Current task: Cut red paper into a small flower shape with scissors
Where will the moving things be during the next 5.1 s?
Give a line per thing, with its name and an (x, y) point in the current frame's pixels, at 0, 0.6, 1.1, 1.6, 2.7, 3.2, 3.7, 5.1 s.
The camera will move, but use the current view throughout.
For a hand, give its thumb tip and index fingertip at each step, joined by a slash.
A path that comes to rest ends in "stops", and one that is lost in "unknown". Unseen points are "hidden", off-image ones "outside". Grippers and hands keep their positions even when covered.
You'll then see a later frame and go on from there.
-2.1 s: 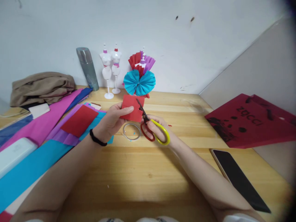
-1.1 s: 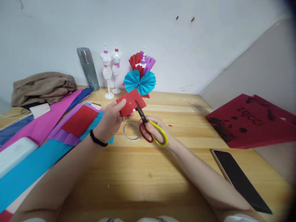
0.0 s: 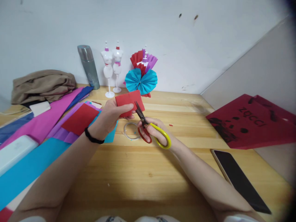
small folded red paper: (130, 102) (132, 104) (132, 104) (132, 104) (133, 104) (134, 106) (134, 108) (131, 106)
left hand: (137, 106)/(132, 106) (139, 108)/(135, 108) (139, 108)/(134, 109) (139, 109)/(135, 108) (139, 108)/(133, 109) (139, 111)/(136, 110) (141, 110)/(137, 112) (137, 106)/(133, 99)

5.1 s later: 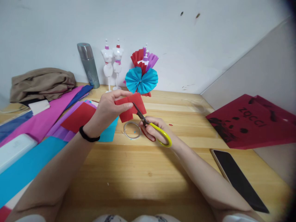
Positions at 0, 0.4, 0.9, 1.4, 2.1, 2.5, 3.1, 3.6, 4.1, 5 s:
small folded red paper: (131, 105) (132, 106) (134, 107) (135, 109) (134, 109) (134, 108) (135, 110) stops
left hand: (137, 106)/(134, 98) (139, 108)/(135, 99) (140, 109)/(136, 102) (141, 112)/(137, 108) (141, 110)/(137, 107) (140, 109)/(138, 109) (143, 110)/(139, 109) (144, 113)/(139, 113) (142, 111)/(138, 110) (144, 114)/(138, 113)
right hand: (145, 126)/(140, 128) (145, 125)/(141, 127) (146, 125)/(141, 126) (147, 124)/(141, 125) (147, 124)/(141, 126) (147, 124)/(141, 125) (148, 123)/(147, 127) stops

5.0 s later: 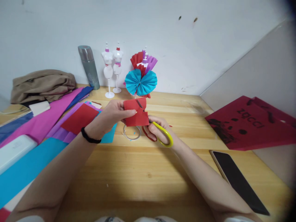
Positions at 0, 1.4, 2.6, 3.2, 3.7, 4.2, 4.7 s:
small folded red paper: (136, 112) (134, 110) (132, 108) (130, 108) (127, 106) (126, 105) (131, 101)
left hand: (143, 115)/(138, 114) (140, 112)/(137, 110) (137, 108)/(132, 112) (135, 106)/(130, 110) (133, 105)/(128, 109) (133, 103)/(126, 108) (134, 107)/(132, 108)
right hand: (148, 125)/(147, 130) (147, 125)/(141, 126) (146, 126)/(142, 127) (145, 126)/(142, 128) (145, 127)/(142, 129) (145, 128)/(142, 130) (146, 123)/(143, 126)

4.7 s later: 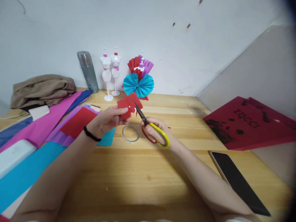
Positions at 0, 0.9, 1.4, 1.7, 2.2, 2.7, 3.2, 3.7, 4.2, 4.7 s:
small folded red paper: (129, 104) (126, 106) (128, 107) (128, 107) (127, 107) (127, 107) (126, 107) (126, 107) (126, 108) (125, 110)
right hand: (143, 125)/(141, 128) (143, 128)/(138, 130) (143, 128)/(139, 129) (144, 127)/(139, 129) (143, 127)/(139, 129) (144, 127)/(140, 129) (144, 128)/(140, 130) (144, 129)/(141, 131) (145, 131)/(143, 132) (145, 132)/(144, 133)

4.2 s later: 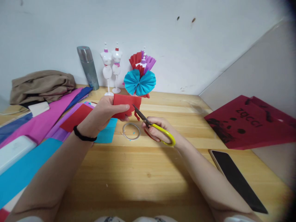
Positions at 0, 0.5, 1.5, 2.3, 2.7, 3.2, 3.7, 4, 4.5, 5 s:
left hand: (135, 109)/(131, 109) (136, 111)/(131, 112) (139, 110)/(134, 115) (138, 112)/(133, 117) (136, 113)/(133, 115) (136, 112)/(131, 117) (138, 114)/(127, 118) (137, 114)/(128, 116) (137, 115)/(131, 114) (137, 114)/(133, 113)

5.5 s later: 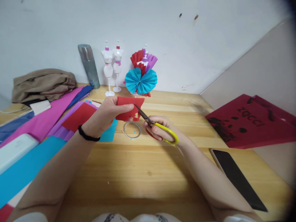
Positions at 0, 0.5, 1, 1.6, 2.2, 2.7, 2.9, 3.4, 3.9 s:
small folded red paper: (129, 108) (131, 109) (133, 110) (133, 110) (133, 111) stops
left hand: (141, 109)/(135, 110) (142, 112)/(133, 114) (143, 114)/(136, 115) (144, 111)/(140, 114) (143, 112)/(139, 115) (145, 113)/(141, 115) (146, 113)/(141, 115) (146, 114)/(140, 115) (145, 112)/(141, 113)

